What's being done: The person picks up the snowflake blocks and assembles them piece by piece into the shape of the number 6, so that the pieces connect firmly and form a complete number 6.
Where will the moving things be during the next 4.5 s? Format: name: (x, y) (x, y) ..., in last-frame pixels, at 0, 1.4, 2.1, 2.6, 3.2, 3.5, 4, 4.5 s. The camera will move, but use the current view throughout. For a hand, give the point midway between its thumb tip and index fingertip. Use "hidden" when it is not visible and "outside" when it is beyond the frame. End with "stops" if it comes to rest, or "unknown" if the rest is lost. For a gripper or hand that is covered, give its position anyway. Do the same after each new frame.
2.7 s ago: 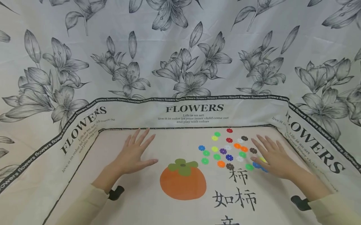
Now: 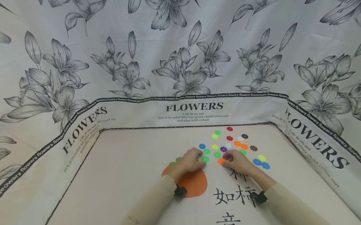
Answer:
green snowflake block: (205, 159) (194, 160) (191, 163) (188, 165) (184, 167) (182, 167) (179, 166) (179, 166)
orange snowflake block: (222, 161) (207, 159) (198, 160) (193, 163) (190, 165) (188, 164) (183, 162) (183, 163)
left hand: (209, 158) (201, 159) (199, 163) (195, 166) (191, 165) (188, 164) (184, 163) (184, 164)
right hand: (226, 160) (213, 159) (205, 159) (199, 161) (203, 160) (219, 153) (223, 153) (219, 152)

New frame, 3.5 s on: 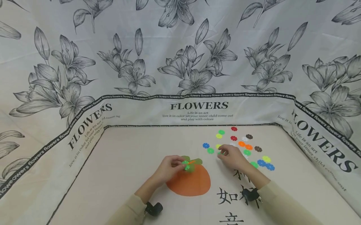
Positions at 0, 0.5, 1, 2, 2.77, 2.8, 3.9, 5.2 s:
green snowflake block: (186, 166) (183, 164) (183, 165) (183, 166) (181, 167) (182, 167) (184, 178) (182, 178)
orange snowflake block: (192, 162) (187, 161) (187, 162) (188, 163) (185, 165) (185, 165) (184, 171) (183, 171)
green snowflake block: hidden (221, 154) (217, 152) (193, 163) (190, 164) (190, 164) (185, 164) (184, 165)
green snowflake block: (210, 151) (210, 151) (210, 151) (210, 151) (210, 151) (210, 151) (210, 149) (202, 155)
right hand: (223, 152) (227, 153) (223, 152) (200, 161) (196, 162) (197, 162) (214, 149) (208, 154)

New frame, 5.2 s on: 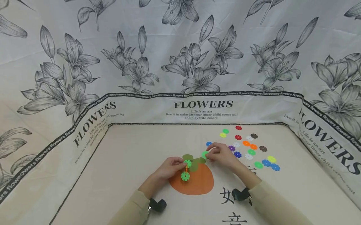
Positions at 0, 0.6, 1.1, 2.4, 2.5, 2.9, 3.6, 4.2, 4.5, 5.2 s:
green snowflake block: (205, 154) (195, 160) (192, 162) stops
blue snowflake block: (209, 144) (209, 144) (209, 144) (209, 144) (209, 144) (209, 144) (209, 144) (207, 149) (204, 153) (197, 155)
right hand: (212, 153) (202, 159) (200, 160) (197, 161) (198, 160) (209, 149) (215, 143) (213, 147) (210, 151) (204, 154)

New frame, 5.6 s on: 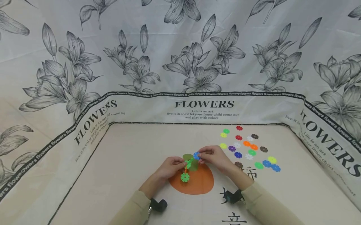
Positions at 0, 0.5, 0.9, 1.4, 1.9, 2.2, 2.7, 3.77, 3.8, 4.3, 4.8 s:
green snowflake block: (185, 178) (185, 178) (185, 178) (183, 177) (183, 177) (190, 180) (192, 182) (196, 184) stops
orange snowflake block: (186, 171) (186, 171) (185, 171) (184, 170) (184, 170) (189, 173) (189, 177) (191, 179) stops
green snowflake block: (188, 164) (188, 165) (187, 165) (186, 165) (186, 165) (187, 167) (186, 170) (187, 174) stops
green snowflake block: (191, 161) (190, 162) (189, 161) (189, 161) (189, 162) (190, 163) (188, 165) (187, 168) stops
blue snowflake block: (196, 156) (195, 158) (194, 157) (193, 158) (192, 158) (192, 159) (190, 160) (187, 162) stops
yellow snowflake block: (223, 146) (223, 146) (223, 146) (223, 146) (223, 146) (223, 146) (223, 146) (223, 145) (223, 145) (219, 146) (204, 152)
right hand: (203, 154) (202, 156) (200, 155) (201, 156) (199, 155) (200, 156) (197, 158) (230, 144) (230, 145) (225, 145) (209, 150)

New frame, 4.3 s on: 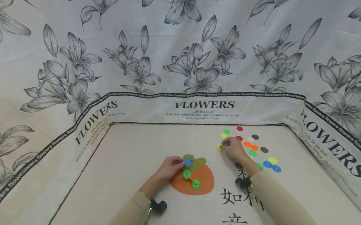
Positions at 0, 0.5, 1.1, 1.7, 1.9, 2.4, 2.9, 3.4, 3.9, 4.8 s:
green snowflake block: (196, 184) (196, 185) (195, 185) (196, 185) (197, 183) (196, 184) (196, 185) (196, 184) (198, 185) (206, 183)
orange snowflake block: (191, 179) (191, 180) (190, 180) (191, 180) (192, 179) (192, 179) (191, 180) (191, 180) (192, 180) (199, 182)
green snowflake block: (187, 174) (186, 175) (186, 174) (186, 174) (188, 174) (187, 174) (186, 176) (186, 176) (187, 176) (193, 180)
green snowflake block: (187, 168) (186, 168) (186, 168) (186, 168) (187, 168) (187, 168) (187, 169) (186, 169) (187, 170) (190, 175)
blue snowflake block: (187, 162) (187, 163) (187, 162) (187, 162) (187, 162) (187, 162) (187, 164) (186, 164) (187, 165) (187, 171)
yellow snowflake block: (220, 147) (204, 153) (193, 157) (190, 157) (191, 157) (190, 157) (189, 159) (189, 159) (190, 161) (188, 164)
right hand: (226, 145) (210, 150) (200, 154) (196, 156) (196, 156) (196, 155) (197, 158) (195, 158) (196, 159) (200, 156)

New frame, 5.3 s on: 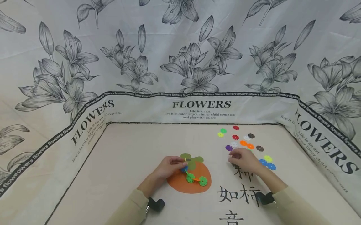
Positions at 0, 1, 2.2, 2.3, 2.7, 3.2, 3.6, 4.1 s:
brown snowflake block: (235, 164) (219, 157) (189, 154) (189, 154) (186, 156) stops
right hand: (233, 157) (224, 156) (193, 152) (192, 152) (191, 155) (190, 154) (198, 152) (237, 148)

